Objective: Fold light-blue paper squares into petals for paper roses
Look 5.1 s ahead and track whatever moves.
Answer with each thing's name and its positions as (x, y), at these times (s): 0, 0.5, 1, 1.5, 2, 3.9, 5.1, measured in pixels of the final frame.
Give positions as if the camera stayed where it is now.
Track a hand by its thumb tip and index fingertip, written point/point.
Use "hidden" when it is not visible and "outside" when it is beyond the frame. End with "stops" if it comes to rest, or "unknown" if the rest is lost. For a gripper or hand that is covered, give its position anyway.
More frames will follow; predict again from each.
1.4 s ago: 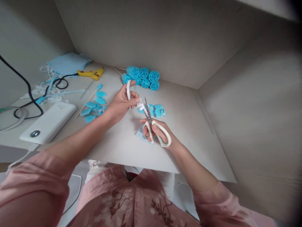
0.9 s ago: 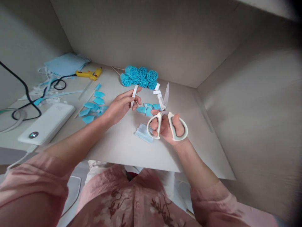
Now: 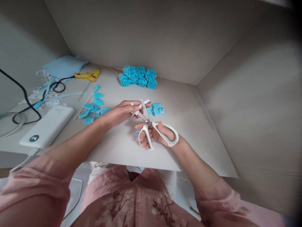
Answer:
white-handled scissors: (153, 127) (153, 127) (155, 126) (159, 125) (155, 134) (188, 130) (188, 130)
thin white tape roll: (144, 107) (149, 111) (150, 110) (150, 109) (145, 108) (93, 133) (127, 99)
left hand: (143, 108)/(150, 108) (146, 115)/(152, 115) (145, 117)/(149, 118) (144, 115)/(141, 122) (141, 104)/(147, 108) outside (124, 105)/(125, 106)
right hand: (160, 122)/(136, 128) (162, 121)/(137, 128) (166, 121)/(140, 129) (166, 118)/(144, 129) (165, 143)/(143, 129) (157, 125)/(153, 119) (146, 149)/(141, 142)

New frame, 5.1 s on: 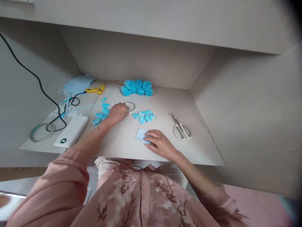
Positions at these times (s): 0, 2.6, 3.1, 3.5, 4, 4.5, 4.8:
white-handled scissors: (180, 127) (190, 134) (190, 136) stops
thin white tape roll: (129, 107) (166, 121) stops
right hand: (146, 145)/(143, 140) (185, 138)/(185, 130) (156, 118)/(154, 112) (151, 111)/(149, 109) (151, 111)/(149, 107) (151, 112)/(147, 110) (147, 117)/(145, 115)

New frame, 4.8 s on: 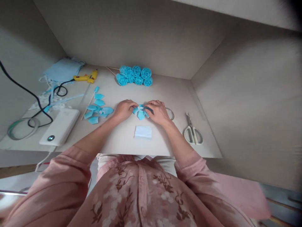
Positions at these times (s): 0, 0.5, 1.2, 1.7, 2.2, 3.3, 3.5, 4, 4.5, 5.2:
light-blue paper square: hidden hidden hidden hidden hidden hidden hidden (142, 130) (144, 129) (142, 106)
stack of light-blue paper squares: (143, 132) (143, 132) (143, 132) (143, 132) (143, 132) (143, 132) (143, 132) (142, 131) (144, 130) (142, 107)
left hand: (131, 107)/(138, 107) (141, 112)/(142, 112) (141, 110)/(141, 111) (137, 105)/(135, 110) (140, 107)/(139, 111) (138, 107)/(142, 101) (138, 106)/(142, 100) (142, 110)/(146, 102) (138, 102)/(141, 97) (139, 102)/(137, 91)
right hand: (146, 109)/(143, 107) (148, 108)/(145, 106) (149, 104)/(149, 106) (152, 102)/(150, 103) (155, 100)/(151, 101) (155, 99)/(152, 95) (158, 98)/(155, 93) (146, 130)/(146, 125) (147, 128)/(148, 124) (146, 102)/(148, 108)

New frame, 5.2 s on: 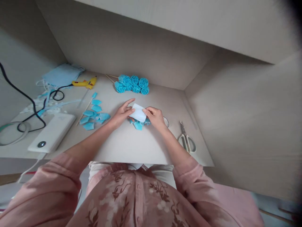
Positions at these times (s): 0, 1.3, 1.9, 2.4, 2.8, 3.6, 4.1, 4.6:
light-blue paper square: (139, 113) (150, 110) (142, 116) (127, 99) (125, 98) (136, 107) stops
stack of light-blue paper squares: (139, 114) (138, 123) (129, 129) (127, 129) (123, 132) (134, 138) (135, 133) (138, 140)
left hand: (136, 109)/(135, 99) (139, 115)/(140, 123) (138, 113)/(137, 118) (123, 98)/(124, 101) (122, 97)/(122, 101) (132, 106)/(131, 111) stops
right hand: (143, 109)/(144, 115) (154, 106)/(152, 103) (146, 111)/(145, 106) (132, 121)/(130, 119) (127, 128)/(126, 128) (144, 127)/(140, 122) (144, 128)/(144, 128) (142, 137)/(139, 134)

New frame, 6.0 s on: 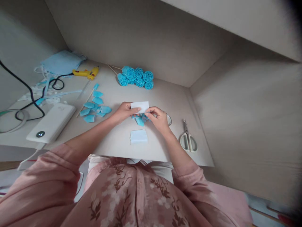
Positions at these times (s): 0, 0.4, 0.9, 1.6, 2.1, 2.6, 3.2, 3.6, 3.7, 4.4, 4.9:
light-blue paper square: (140, 107) (140, 107) (142, 106) (145, 106) (142, 105) (143, 109) (142, 107) (143, 107) (144, 106) (147, 108) (145, 115)
left hand: (142, 109)/(138, 112) (143, 111)/(139, 112) (143, 112)/(140, 112) (142, 107)/(138, 109) (142, 108)/(139, 112) (143, 111)/(139, 116) (144, 112)/(139, 116) (144, 111)/(139, 117) (145, 112)/(139, 117) (143, 109)/(140, 113) (144, 113)/(140, 118)
right hand: (145, 113)/(146, 113) (146, 112)/(147, 110) (147, 111)/(149, 103) (144, 113)/(147, 101) (148, 111)/(149, 100) (146, 115)/(141, 111) (145, 112)/(146, 113) (146, 111)/(147, 108) (146, 111)/(148, 104) (145, 112)/(145, 107) (146, 112)/(146, 111)

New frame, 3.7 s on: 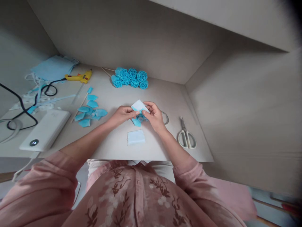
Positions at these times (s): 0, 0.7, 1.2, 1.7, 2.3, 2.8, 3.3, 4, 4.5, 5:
light-blue paper square: (140, 107) (142, 108) (141, 116) (138, 116) stops
right hand: (142, 111)/(144, 104) (140, 113)/(141, 107) (141, 112)/(142, 111) (143, 113)/(140, 113) (143, 114)/(139, 114) (145, 110)/(140, 105) (142, 111)/(142, 115) (141, 111)/(142, 115) (140, 112)/(140, 115) (139, 115)/(140, 117)

